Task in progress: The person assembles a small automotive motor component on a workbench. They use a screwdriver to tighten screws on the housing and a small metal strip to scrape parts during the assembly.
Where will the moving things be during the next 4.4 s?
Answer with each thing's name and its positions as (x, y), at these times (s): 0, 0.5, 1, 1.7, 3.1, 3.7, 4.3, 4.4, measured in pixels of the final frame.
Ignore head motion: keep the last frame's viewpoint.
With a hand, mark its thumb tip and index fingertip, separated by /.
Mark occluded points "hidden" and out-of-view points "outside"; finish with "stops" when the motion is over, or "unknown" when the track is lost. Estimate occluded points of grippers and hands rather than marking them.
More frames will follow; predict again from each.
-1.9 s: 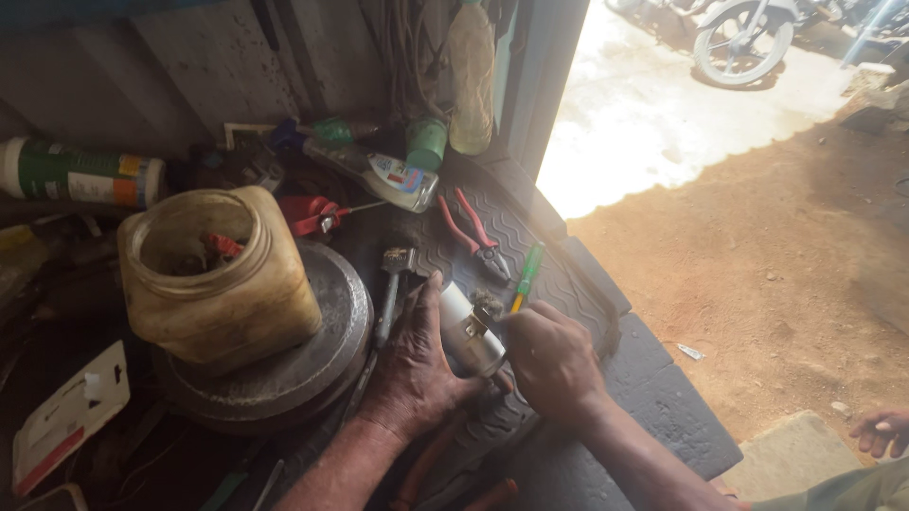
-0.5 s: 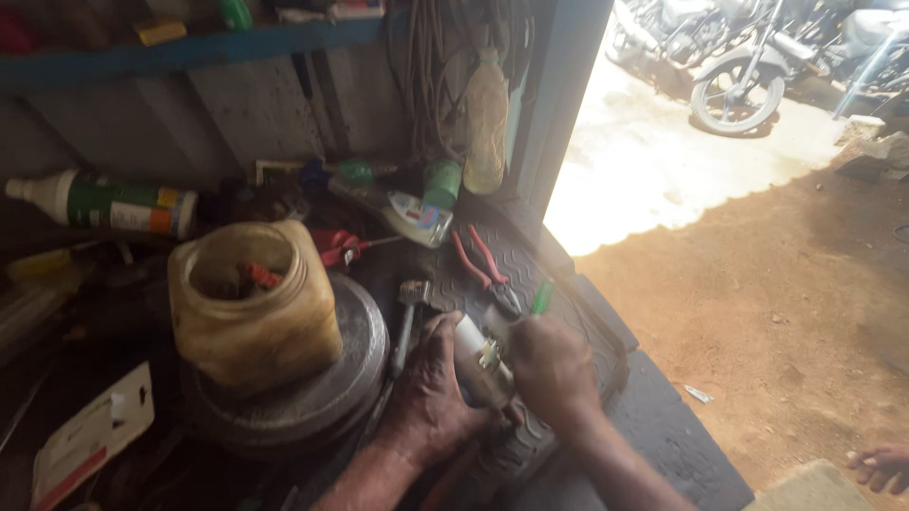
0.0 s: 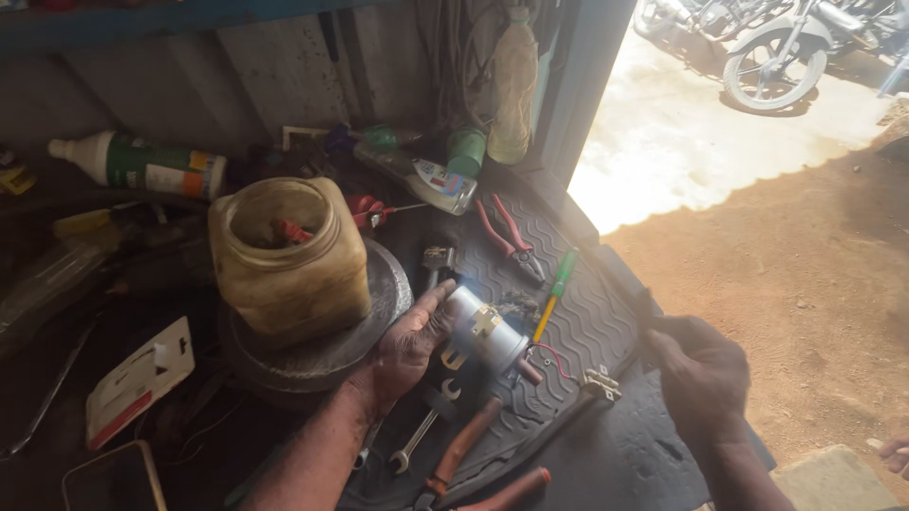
silver cylindrical motor with brass bracket: (486, 328) (479, 335) (479, 335) (479, 335) (479, 335) (486, 341) (483, 366) (480, 368)
small flat metal strip: (648, 315) (663, 360) (658, 362) (648, 349) (627, 365) (629, 374) (609, 363) (588, 355)
left hand: (451, 307)/(454, 289) (392, 462)/(385, 423) outside/(423, 497) (206, 500)/(50, 500) (235, 464)/(179, 451) (518, 387)/(457, 283) (482, 373)/(433, 324) (481, 371)/(430, 332)
right hand: (652, 335)/(644, 327) (669, 362)/(667, 364) (665, 368)/(664, 365) (654, 364)/(650, 359) (622, 369)/(618, 377) (633, 382)/(622, 363) (614, 388)/(598, 369) (608, 378)/(587, 363)

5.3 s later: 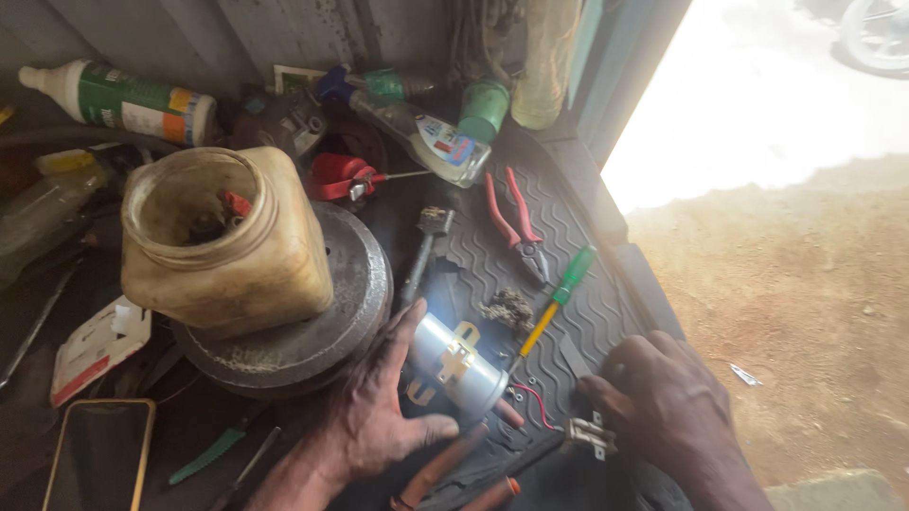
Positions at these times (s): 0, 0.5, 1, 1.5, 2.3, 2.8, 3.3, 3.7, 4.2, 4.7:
silver cylindrical motor with brass bracket: (457, 363) (451, 370) (484, 362) (479, 371) (474, 364) (464, 364) (467, 364) (478, 358) (477, 357) (486, 355)
small flat metal strip: (579, 366) (615, 409) (562, 395) (521, 382) (470, 360) (474, 339) (477, 320) (475, 353) hidden hidden
left hand: (451, 427)/(413, 302) (426, 397)/(427, 320) (479, 403)/(439, 343) (478, 406)/(441, 348) (471, 392)/(439, 335) (475, 390)/(440, 333) (474, 385)/(441, 331) (471, 397)/(437, 334) (473, 395)/(442, 329) (473, 393)/(443, 328)
right hand: (586, 380)/(612, 376) (634, 375)/(628, 370) (578, 417)/(561, 407) (532, 409)/(523, 390) (495, 374)/(490, 371) (486, 347)/(487, 349) (493, 338)/(489, 333) (496, 375)/(491, 376) (497, 383)/(491, 382) (487, 388)/(477, 390)

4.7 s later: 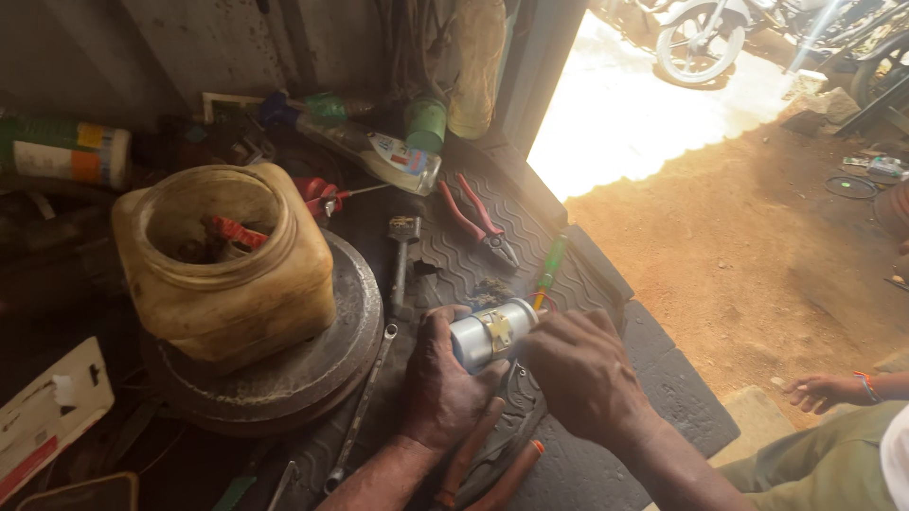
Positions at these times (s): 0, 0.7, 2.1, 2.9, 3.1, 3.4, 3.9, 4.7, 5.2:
small flat metal strip: hidden hidden hidden hidden (495, 291) (494, 297) (513, 299) (517, 316) (508, 323)
right hand: (525, 346)/(517, 350) (532, 341)/(530, 344) (508, 306)/(506, 312) (510, 306)/(506, 311) (518, 296)/(516, 309) (513, 299)/(511, 306) (529, 311)/(529, 324) (531, 333)/(535, 336) (527, 329)/(526, 334)

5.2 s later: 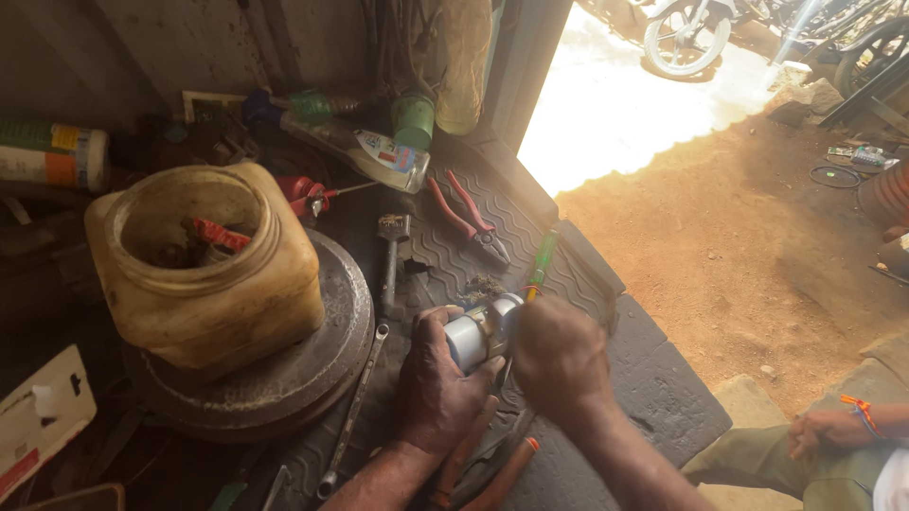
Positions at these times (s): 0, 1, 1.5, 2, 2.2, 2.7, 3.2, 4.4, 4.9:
small flat metal strip: (500, 321) (491, 320) (480, 316) (493, 310) (499, 308) (486, 330) hidden (498, 289) (507, 353)
right hand: (520, 327)/(519, 331) (515, 324)/(509, 329) (506, 323)/(496, 324) (521, 335)/(507, 332) (524, 315)/(513, 309) (516, 319)/(507, 321) (507, 334)/(498, 323) (508, 325)/(501, 324) (535, 349)/(527, 347)

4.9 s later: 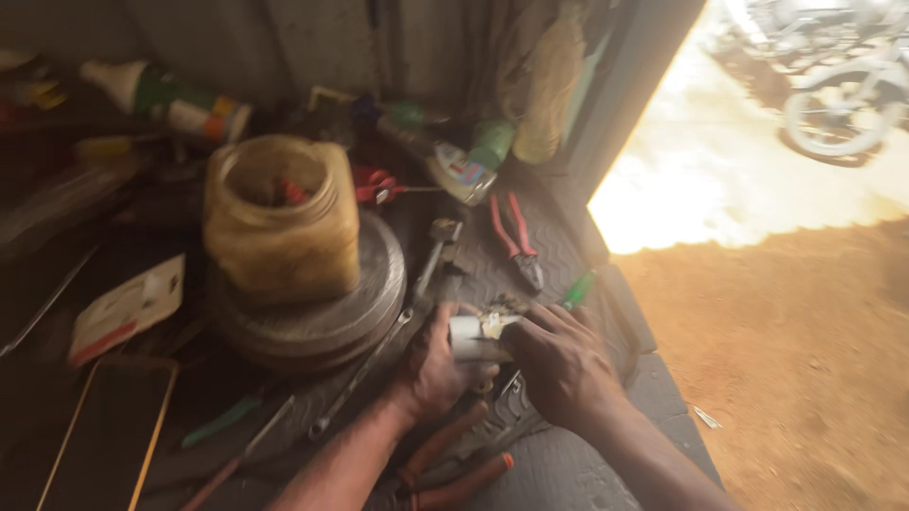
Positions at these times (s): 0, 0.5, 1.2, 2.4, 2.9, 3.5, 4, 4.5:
small flat metal strip: (491, 348) (519, 330) (510, 344) (502, 344) (520, 295) (511, 315) (524, 347) (509, 353)
right hand: (518, 352)/(509, 347) (544, 341)/(539, 333) (522, 339)/(518, 329) (514, 335)/(520, 337) (529, 305)/(524, 301) (522, 329)/(519, 327) (543, 355)/(541, 337) (524, 334)/(508, 329)

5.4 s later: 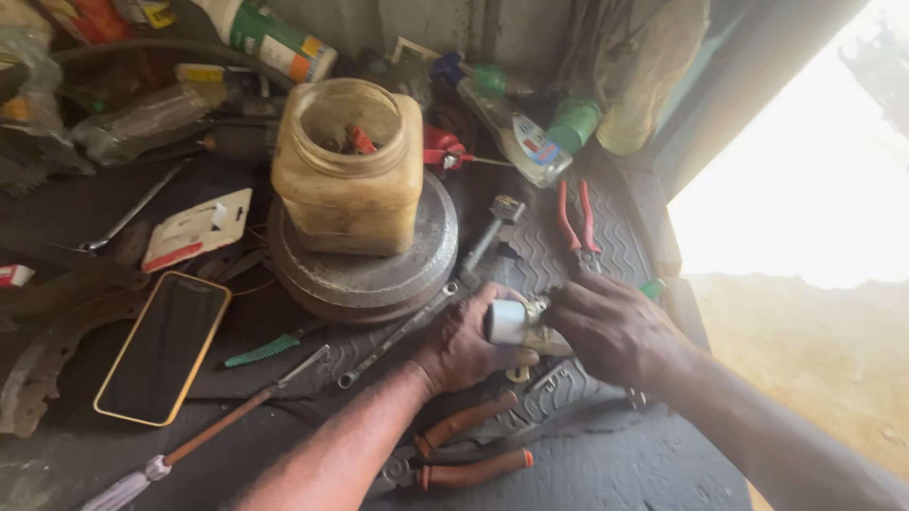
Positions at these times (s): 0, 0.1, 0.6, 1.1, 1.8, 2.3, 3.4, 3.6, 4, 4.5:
small flat metal strip: (547, 342) (527, 339) (537, 332) (557, 347) (582, 353) (587, 318) hidden hidden (593, 340) (553, 316)
right hand: (565, 333)/(536, 314) (549, 322)/(526, 305) (561, 347)/(562, 290) (572, 359)/(551, 315) (588, 374)/(554, 336) (601, 337)/(594, 322) (577, 295)/(559, 283) (625, 300)/(613, 288) (600, 347)/(589, 336) (563, 335)/(568, 318)

